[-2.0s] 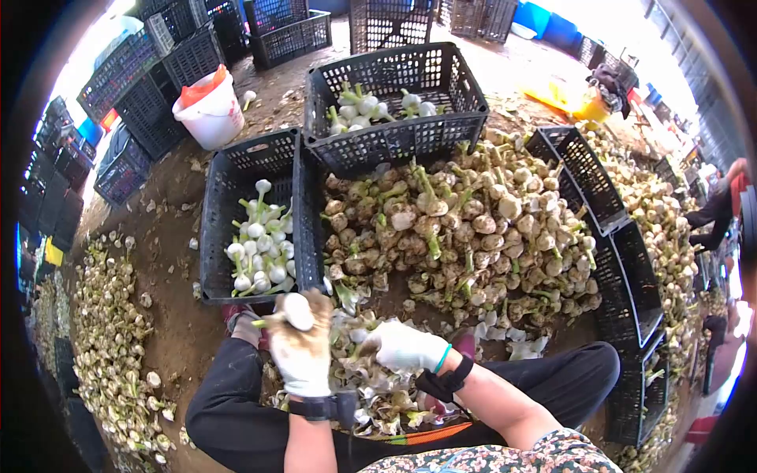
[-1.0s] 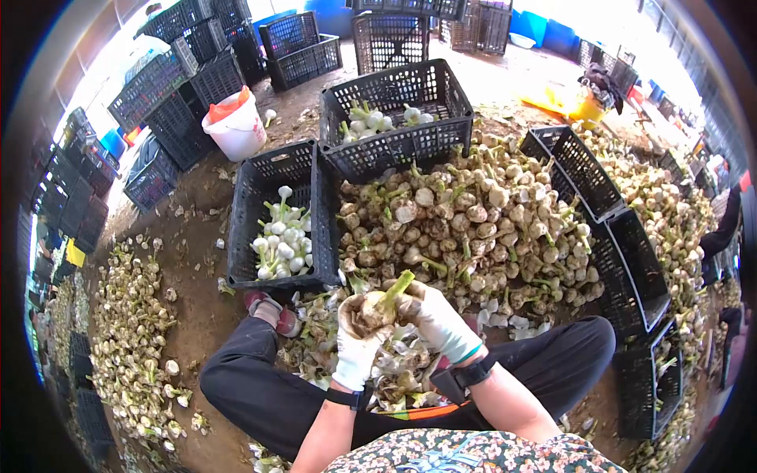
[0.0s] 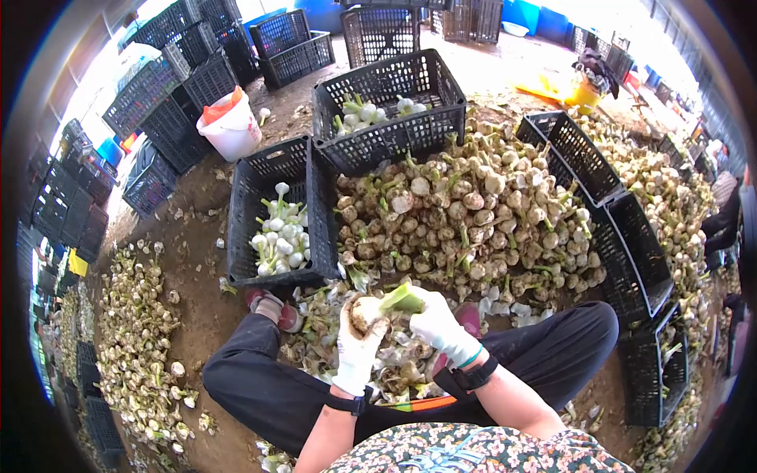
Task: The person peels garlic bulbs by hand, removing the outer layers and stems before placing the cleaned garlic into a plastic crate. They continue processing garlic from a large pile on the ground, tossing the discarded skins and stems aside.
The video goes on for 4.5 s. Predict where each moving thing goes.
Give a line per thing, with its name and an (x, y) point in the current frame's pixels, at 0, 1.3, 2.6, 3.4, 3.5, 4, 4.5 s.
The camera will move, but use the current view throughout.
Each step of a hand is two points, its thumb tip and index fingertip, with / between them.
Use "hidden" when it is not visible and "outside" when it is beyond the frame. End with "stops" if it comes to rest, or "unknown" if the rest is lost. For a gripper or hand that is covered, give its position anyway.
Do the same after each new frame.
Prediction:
garlic bulb: hidden hidden (381, 286) (349, 315) stops
left hand: (374, 316)/(360, 294) (365, 330)/(340, 302) (362, 292)/(350, 279) (365, 323)/(346, 304) (364, 325)/(348, 307) (357, 329)/(342, 312) (365, 325)/(340, 304)
right hand: (404, 318)/(390, 300) (382, 322)/(382, 315) (390, 280)/(387, 275) (367, 306)/(355, 294) (368, 313)/(355, 297) (365, 316)/(355, 301) (380, 313)/(372, 294)

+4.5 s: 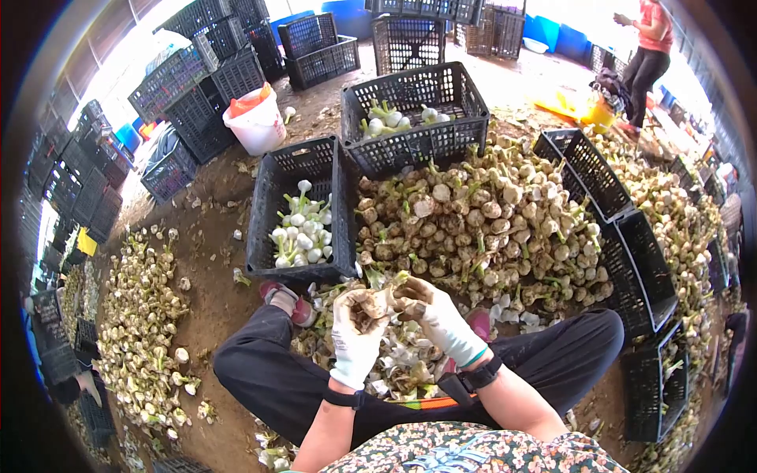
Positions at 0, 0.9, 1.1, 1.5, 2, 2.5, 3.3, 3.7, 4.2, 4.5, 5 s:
garlic bulb: (371, 307) (380, 311) (380, 309) (385, 318) (372, 331) (383, 343) (373, 319) (324, 269) hidden hidden hidden
garlic bulb with long stem: hidden hidden hidden hidden hidden hidden hidden hidden (387, 277) (387, 293) (385, 303)
left hand: (387, 316)/(365, 294) (390, 316)/(374, 300) (367, 309)/(370, 296) (391, 323)/(380, 298) (377, 333)/(372, 304) (395, 356)/(386, 305) (350, 320)/(360, 303) (298, 280)/(318, 266) (389, 298)/(366, 273) (397, 306)/(378, 281) (397, 314)/(377, 290)
right hand: (404, 305)/(396, 287) (399, 306)/(393, 296) (400, 305)/(391, 295) (402, 309)/(394, 297) (434, 293)/(432, 282) (395, 335)/(391, 328) (412, 303)/(413, 297) (416, 311)/(419, 306) (407, 258)/(400, 257) (388, 284)/(385, 280) (408, 302)/(394, 289)

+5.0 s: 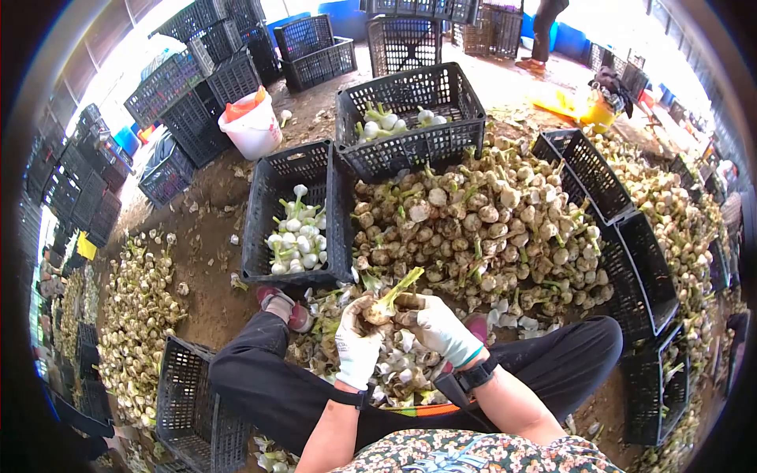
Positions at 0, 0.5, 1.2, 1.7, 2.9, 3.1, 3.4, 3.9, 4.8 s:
garlic bulb with long stem: (377, 313) (372, 314) (368, 320) (366, 333) (369, 318) (365, 315) (371, 314) (361, 308) hidden
left hand: (390, 323)/(369, 300) (367, 316)/(357, 299) (383, 321)/(371, 302) (385, 348)/(367, 307) (358, 330)/(355, 316) (353, 327)/(352, 314) (360, 325)/(355, 315) (340, 318)/(343, 308) (375, 290)/(360, 272)
right hand: (400, 313)/(386, 299) (407, 319)/(392, 304) (409, 323)/(390, 311) (393, 329)/(386, 317) (407, 307)/(406, 300) (394, 312)/(391, 302) (389, 316)/(390, 306) (412, 336)/(406, 323) (381, 284)/(373, 280)

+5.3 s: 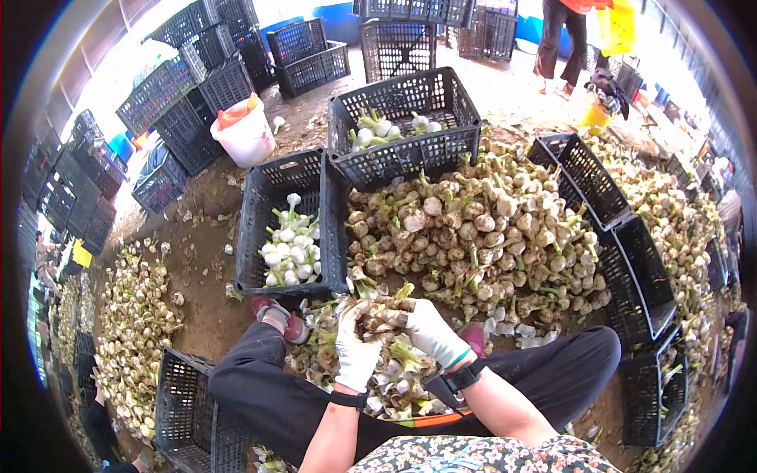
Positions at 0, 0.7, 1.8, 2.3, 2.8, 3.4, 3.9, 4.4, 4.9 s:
garlic bulb: (374, 322) (390, 327) (384, 346) (374, 337) (352, 332) (289, 215) hidden hidden hidden
large purple-tinged garlic bulb: (414, 221) (414, 221) (414, 221) (414, 221) (414, 221) (407, 261) (402, 290) (383, 298) (381, 328)
left hand: (390, 332)/(366, 305) (380, 331)/(376, 313) (398, 360)/(383, 316) (381, 343)/(364, 318) (320, 327)/(339, 307) (310, 260)/(319, 255) (359, 309)/(363, 306) (367, 303)/(364, 296) (393, 343)/(375, 304)
right hand: (386, 313)/(378, 307) (408, 334)/(401, 309) (408, 345)/(399, 340) (392, 340)/(394, 332) (418, 350)/(414, 340) (420, 221)/(423, 204) (408, 292)/(403, 277) (393, 316)/(378, 301) (385, 312)/(383, 304)

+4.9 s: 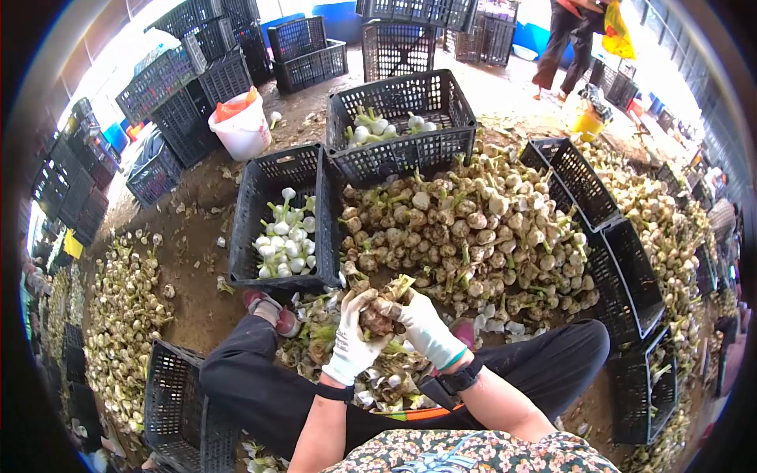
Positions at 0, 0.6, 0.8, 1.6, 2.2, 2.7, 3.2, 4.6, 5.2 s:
large purple-tinged garlic bulb: (377, 317) (363, 316) (362, 313) (350, 325) (353, 318) (350, 330) (333, 321) (404, 125) (404, 125)
garlic bulb: hidden hidden hidden hidden hidden hidden hidden (427, 276) (378, 309)
left hand: (389, 332)/(372, 292) (378, 338)/(349, 294) (368, 332)/(346, 293) (364, 338)/(337, 298) (358, 332)/(329, 302) (329, 331)/(330, 315) (297, 308)/(316, 300) (343, 306)/(343, 295) (351, 308)/(368, 308)
right hand: (383, 300)/(380, 293) (392, 313)/(385, 299) (391, 317)/(383, 303) (392, 315)/(393, 283) (380, 313)/(380, 307) (396, 304)/(399, 301) (389, 328)/(387, 313) (431, 279)/(430, 272) (377, 328)/(376, 299)

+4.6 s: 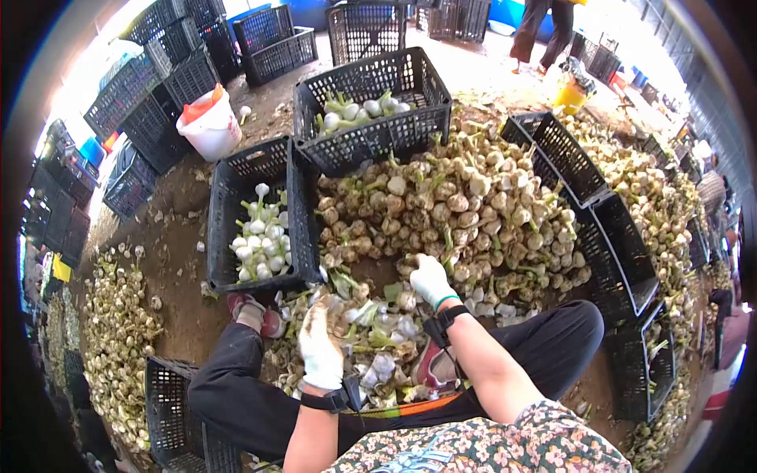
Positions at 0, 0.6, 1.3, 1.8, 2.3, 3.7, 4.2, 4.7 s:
garlic bulb: (408, 266) (358, 307) (363, 331) (352, 328) (352, 331) (340, 332) (324, 338) (329, 327)
left hand: (320, 308)/(320, 297) (329, 310)/(348, 307) (373, 349)/(351, 315) (351, 335)/(334, 306) (361, 338)/(341, 309) (338, 331)/(325, 321) (302, 335)/(308, 319) (317, 320)/(310, 314)
right hand: (413, 268)/(412, 261) (358, 327)/(355, 297) (376, 326)/(365, 314) (381, 326)/(375, 311) (392, 319)/(385, 310) (367, 331)/(368, 322) (405, 306)/(406, 298) (349, 335)/(351, 319)

